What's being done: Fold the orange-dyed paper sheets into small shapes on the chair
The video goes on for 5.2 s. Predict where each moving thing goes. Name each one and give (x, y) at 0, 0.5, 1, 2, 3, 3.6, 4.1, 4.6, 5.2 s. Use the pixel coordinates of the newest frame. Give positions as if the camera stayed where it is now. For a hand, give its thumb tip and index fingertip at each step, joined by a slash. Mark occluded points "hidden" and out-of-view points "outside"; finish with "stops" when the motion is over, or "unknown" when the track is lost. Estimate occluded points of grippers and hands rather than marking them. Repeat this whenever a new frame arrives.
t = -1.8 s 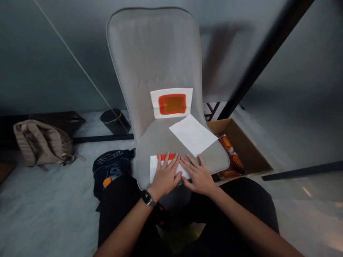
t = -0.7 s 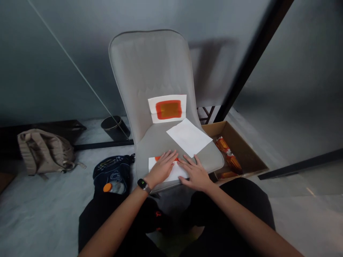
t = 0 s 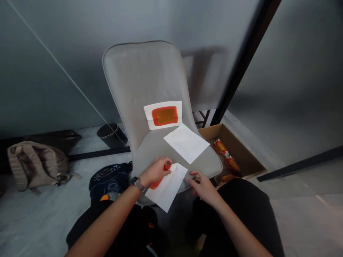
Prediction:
folded orange-dyed paper: (167, 185) (159, 171) (164, 172) (168, 174) (169, 175) (169, 175) (170, 173) (167, 169) (169, 162)
left hand: (170, 172)/(173, 166) (156, 152)/(157, 152) (163, 169)/(162, 159) (160, 162)/(163, 154) (170, 169)/(164, 154) (170, 168)/(165, 154) (166, 162)/(164, 150) (175, 192)/(174, 178) (162, 181)/(166, 175)
right hand: (188, 178)/(190, 175) (167, 151)/(168, 149) (170, 156)/(169, 150) (168, 160)/(163, 158) (173, 167)/(162, 156) (170, 170)/(168, 155) (183, 178)/(178, 164) (184, 178)/(178, 177) (174, 177)/(171, 179)

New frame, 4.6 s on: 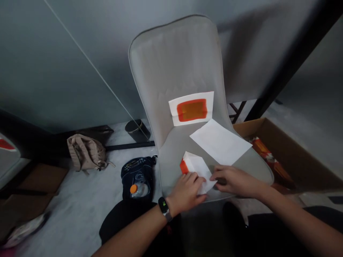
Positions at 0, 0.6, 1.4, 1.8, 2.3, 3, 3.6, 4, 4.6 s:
folded orange-dyed paper: (197, 171) (198, 163) stops
left hand: (208, 199)/(205, 183) (191, 184)/(196, 178) (193, 192)/(200, 179) (191, 196)/(198, 179) (189, 197)/(198, 177) (192, 196)/(197, 176) (191, 197)/(199, 177) stops
right hand: (219, 185)/(210, 182) (207, 183)/(203, 184) (199, 171)/(197, 171) (205, 178)/(199, 168) (203, 201)/(197, 174) (204, 169)/(201, 169) stops

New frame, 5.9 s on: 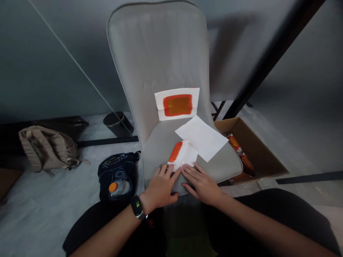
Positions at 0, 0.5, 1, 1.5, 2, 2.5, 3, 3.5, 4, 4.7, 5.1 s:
folded orange-dyed paper: (183, 155) (183, 156) (182, 158) (183, 163) (181, 178) (182, 180) (176, 155) (178, 157) stops
left hand: (177, 194)/(181, 169) (182, 180)/(181, 164) (175, 166)/(172, 152) (170, 164)/(168, 153) (158, 163)/(158, 159) (170, 167)/(169, 167) (167, 150)/(169, 148) (173, 150)/(174, 143) (174, 149)/(174, 139) (173, 143)/(176, 141) (177, 143)/(180, 137)
right hand: (186, 184)/(178, 171) (185, 169)/(182, 163) (184, 148)/(182, 149) (186, 148)/(185, 142) (190, 170)/(187, 164) (183, 166)/(181, 158) (182, 145)/(183, 139) (181, 145)/(174, 143) (182, 147)/(174, 145) (181, 149)/(178, 142) (187, 149)/(184, 148)

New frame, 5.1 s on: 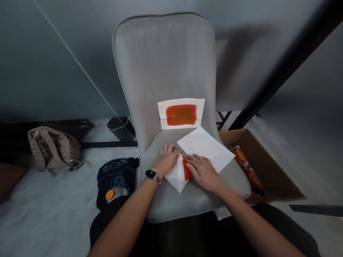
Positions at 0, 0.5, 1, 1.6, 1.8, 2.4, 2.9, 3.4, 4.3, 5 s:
folded orange-dyed paper: (179, 173) (178, 178) (180, 169) (181, 162) (181, 163) (181, 158) (183, 165) (181, 164) (181, 168) (177, 169)
left hand: (178, 155)/(182, 149) (177, 160)/(176, 156) (169, 156)/(166, 157) (200, 185)/(199, 187) (204, 190)/(202, 193) (165, 157)/(165, 153) (170, 162)/(172, 160) (171, 162)/(171, 157) (170, 162)/(175, 161) (161, 164)/(170, 161)
right hand: (189, 165)/(185, 162) (189, 182)/(195, 184) (191, 169)/(194, 166) (190, 162)/(192, 157) (190, 161)/(192, 156) (194, 150)/(190, 152) (193, 162)/(191, 162) (196, 163)/(194, 161) (195, 166)/(190, 163) (193, 174)/(184, 170)

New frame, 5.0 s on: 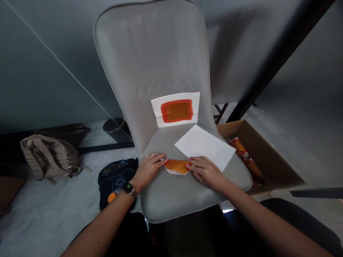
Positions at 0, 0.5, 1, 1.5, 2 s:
folded orange-dyed paper: (176, 167) (178, 163) (179, 174) (179, 173) (181, 177)
left hand: (160, 164)/(169, 159) (167, 164)/(168, 162) (169, 192)/(171, 175) (169, 191)/(173, 176) (189, 194)/(184, 174)
right hand: (193, 170)/(184, 167) (192, 163)/(186, 159) (191, 192)/(186, 177) (186, 202)/(191, 171) (192, 181)/(192, 172)

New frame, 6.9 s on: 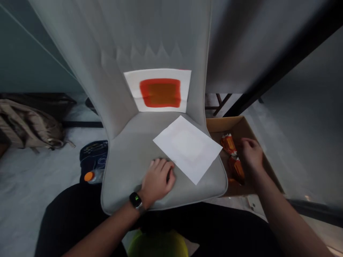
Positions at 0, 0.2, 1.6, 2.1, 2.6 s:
white-backed paper sheet: (188, 148) (188, 147) (144, 184) (145, 178) (144, 174)
left hand: (172, 171)/(174, 168) (172, 172)/(174, 169) (160, 163)/(156, 149) (153, 155)/(148, 140) (141, 149)/(139, 136)

